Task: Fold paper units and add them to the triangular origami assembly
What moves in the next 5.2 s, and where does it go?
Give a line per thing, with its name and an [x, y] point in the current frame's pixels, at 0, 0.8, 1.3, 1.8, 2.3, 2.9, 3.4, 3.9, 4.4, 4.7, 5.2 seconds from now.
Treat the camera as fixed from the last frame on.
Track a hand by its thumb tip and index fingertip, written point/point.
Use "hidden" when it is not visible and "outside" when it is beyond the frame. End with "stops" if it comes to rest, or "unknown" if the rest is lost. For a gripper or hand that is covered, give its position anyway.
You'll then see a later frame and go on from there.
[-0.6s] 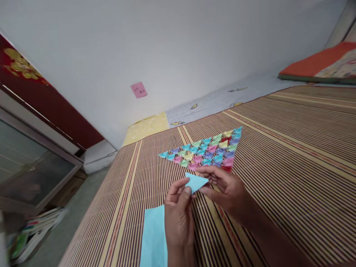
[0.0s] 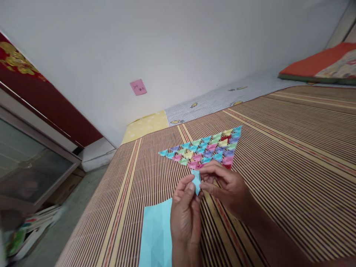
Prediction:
small folded light-blue origami paper: [196, 182] [192, 176] [194, 180] [191, 180] [195, 180] [196, 182] [201, 181] [203, 187] [203, 180] [205, 180] [200, 190]
left hand: [195, 182]/[191, 177] [195, 182]/[195, 179] [193, 181]/[195, 180] [188, 181]/[193, 184] [195, 185]/[194, 176] [191, 184]/[186, 180] [189, 181]/[187, 172] [199, 184]/[191, 176] [195, 181]/[195, 177] [188, 178]/[191, 176] [199, 181]/[200, 179]
right hand: [200, 183]/[198, 175] [197, 183]/[196, 179] [199, 183]/[196, 179] [199, 186]/[195, 180] [198, 183]/[192, 177] [207, 177]/[201, 180] [210, 177]/[207, 179] [205, 181]/[200, 177] [205, 177]/[203, 184] [205, 178]/[201, 178] [209, 180]/[194, 185]

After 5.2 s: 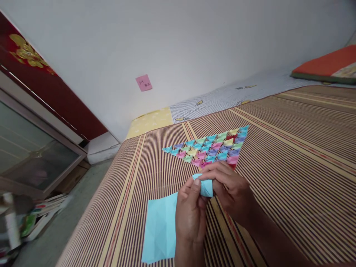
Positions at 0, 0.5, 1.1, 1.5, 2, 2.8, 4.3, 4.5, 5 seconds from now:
small folded light-blue origami paper: [205, 186] [206, 187] [204, 188] [204, 184] [206, 187] [201, 188] [211, 190] stops
left hand: [204, 178]/[205, 176] [206, 180]/[204, 171] [208, 182]/[215, 181] [200, 178]/[208, 177] [205, 181]/[213, 182] [200, 181]/[205, 182] [200, 183]/[200, 182] [204, 194]/[206, 183] [205, 196]/[204, 182]
right hand: [214, 177]/[199, 181] [207, 175]/[204, 180] [206, 177]/[204, 182] [206, 174]/[203, 180] [204, 179]/[206, 184] [202, 179]/[207, 185] [205, 174]/[209, 180] [204, 175]/[208, 180] [204, 173]/[205, 177]

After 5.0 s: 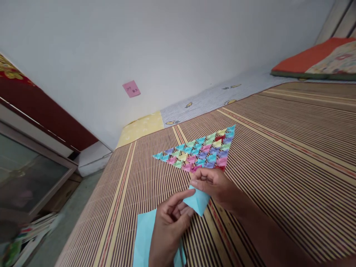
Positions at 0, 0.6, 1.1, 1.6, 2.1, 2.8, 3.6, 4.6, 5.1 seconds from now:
small folded light-blue origami paper: [198, 200] [185, 193] [188, 194] [189, 201] [192, 204] [183, 182] [187, 186] [179, 188] [179, 190]
left hand: [194, 206]/[193, 191] [180, 193]/[183, 192] [182, 190]/[183, 196] [185, 190]/[182, 186] [184, 193]/[184, 200] [182, 191]/[177, 192] [179, 189]/[178, 192] [175, 190]/[176, 191] [174, 191]/[174, 197]
right hand: [191, 182]/[193, 185] [189, 186]/[189, 193] [189, 185]/[194, 192] [190, 190]/[194, 198] [195, 180]/[196, 176] [184, 187]/[188, 193] [186, 190]/[192, 198] [185, 190]/[186, 196] [185, 190]/[188, 198]

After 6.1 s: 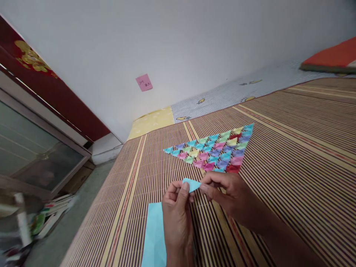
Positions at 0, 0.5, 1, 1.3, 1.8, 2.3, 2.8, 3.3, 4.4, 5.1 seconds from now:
small folded light-blue origami paper: [192, 185] [194, 182] [201, 186] [205, 194] [198, 183] [197, 183] [197, 179] [200, 182] [201, 185] [200, 186]
left hand: [188, 181]/[186, 188] [195, 183]/[192, 183] [196, 183]/[203, 196] [201, 188]/[200, 197] [197, 181]/[195, 181] [201, 185]/[199, 191] [196, 181]/[195, 183] [197, 182]/[198, 187] [200, 182]/[201, 179] [200, 183]/[196, 177]
right hand: [201, 185]/[204, 197] [199, 181]/[207, 196] [200, 177]/[203, 192] [198, 183]/[199, 192] [201, 183]/[194, 176] [203, 180]/[207, 192] [205, 177]/[206, 187] [202, 179]/[199, 181] [208, 180]/[200, 187] [202, 178]/[200, 184]

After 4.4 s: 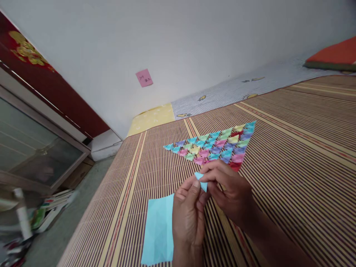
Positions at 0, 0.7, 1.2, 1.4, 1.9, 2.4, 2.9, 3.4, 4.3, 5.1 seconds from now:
small folded light-blue origami paper: [202, 182] [201, 183] [205, 178] [202, 180] [207, 190] [201, 182] [199, 181] [195, 182] [196, 185] [200, 186]
left hand: [202, 179]/[202, 175] [201, 180]/[197, 174] [208, 182]/[205, 180] [215, 184]/[213, 194] [208, 184]/[206, 191] [199, 179]/[194, 181] [198, 185]/[195, 180] [198, 185]/[195, 182] [194, 180]/[192, 187] [198, 179]/[195, 182]
right hand: [210, 177]/[202, 183] [203, 174]/[201, 181] [204, 172]/[205, 179] [201, 174]/[204, 181] [200, 176]/[207, 185] [198, 175]/[209, 187] [200, 171]/[204, 182] [198, 182]/[199, 183] [198, 179]/[202, 186] [200, 177]/[203, 183]

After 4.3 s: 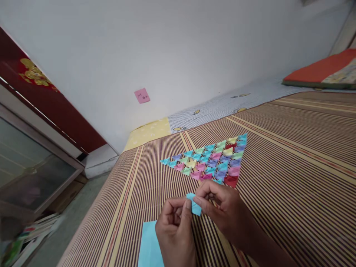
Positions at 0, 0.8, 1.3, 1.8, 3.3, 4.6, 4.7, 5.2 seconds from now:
small folded light-blue origami paper: [194, 204] [198, 205] [193, 206] [195, 207] [202, 209] [187, 194] [187, 194] [189, 197]
left hand: [192, 198]/[190, 206] [196, 197]/[193, 200] [189, 199]/[188, 205] [191, 199]/[188, 204] [197, 198]/[197, 203] [186, 198]/[186, 200] stops
right hand: [195, 196]/[200, 204] [197, 194]/[201, 201] [197, 200]/[202, 209] [196, 199]/[201, 204] [198, 199]/[204, 209] [195, 195]/[192, 200] [195, 196]/[194, 205] [198, 198]/[199, 209]

